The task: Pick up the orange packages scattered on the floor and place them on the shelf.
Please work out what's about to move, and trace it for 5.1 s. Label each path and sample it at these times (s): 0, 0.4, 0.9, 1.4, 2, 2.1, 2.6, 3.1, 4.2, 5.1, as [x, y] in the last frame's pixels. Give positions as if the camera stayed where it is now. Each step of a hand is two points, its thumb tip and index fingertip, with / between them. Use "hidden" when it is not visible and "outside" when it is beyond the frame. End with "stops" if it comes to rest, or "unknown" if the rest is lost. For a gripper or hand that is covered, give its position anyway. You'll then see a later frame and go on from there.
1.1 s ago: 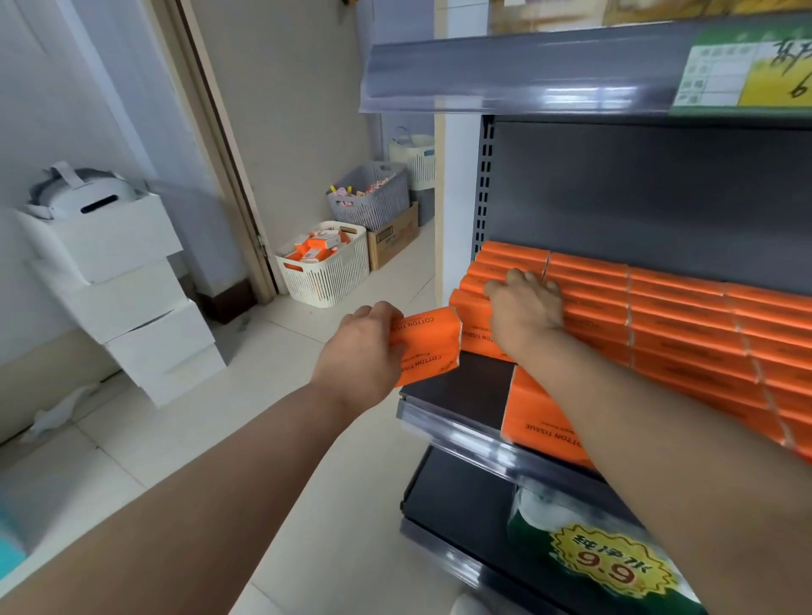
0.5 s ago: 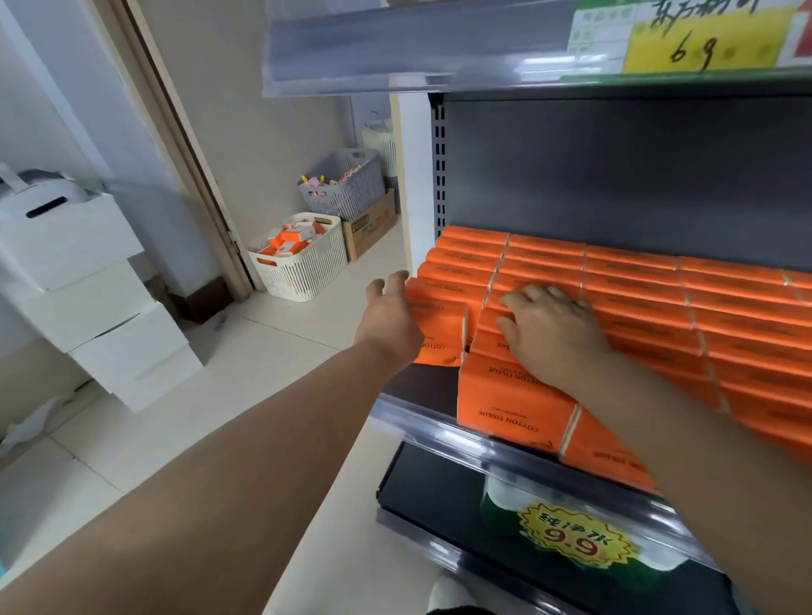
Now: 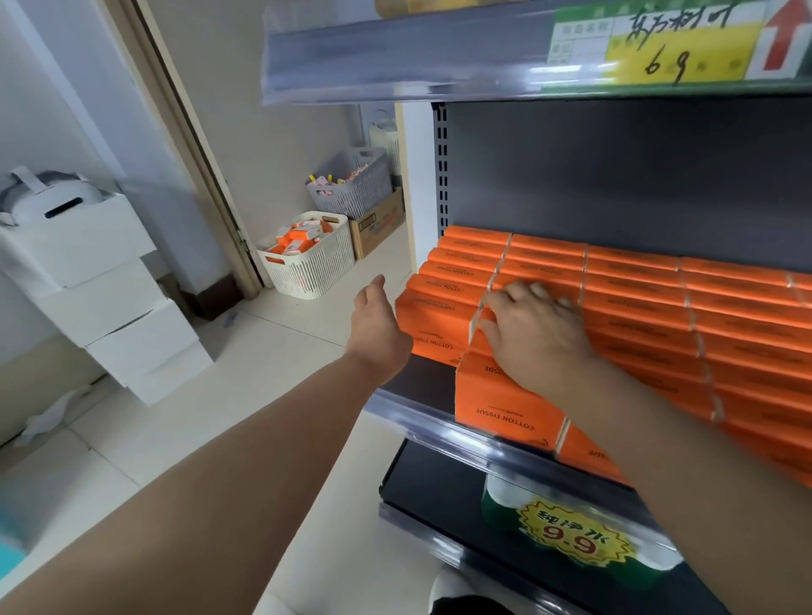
orange tissue pack: hidden hidden outside outside outside outside outside outside [256, 429] [416, 375]
orange tissue pack: hidden hidden outside outside outside outside outside outside [387, 350] [428, 334]
left hand: [397, 335]/[376, 274] [268, 416]/[283, 367] outside outside outside outside outside outside [225, 433]/[230, 402] [389, 357]/[393, 315]
right hand: [482, 313]/[485, 296] [353, 389]/[363, 365] outside/[233, 609] outside outside outside outside outside/[332, 613] [416, 344]/[407, 315] [488, 343]/[487, 326]

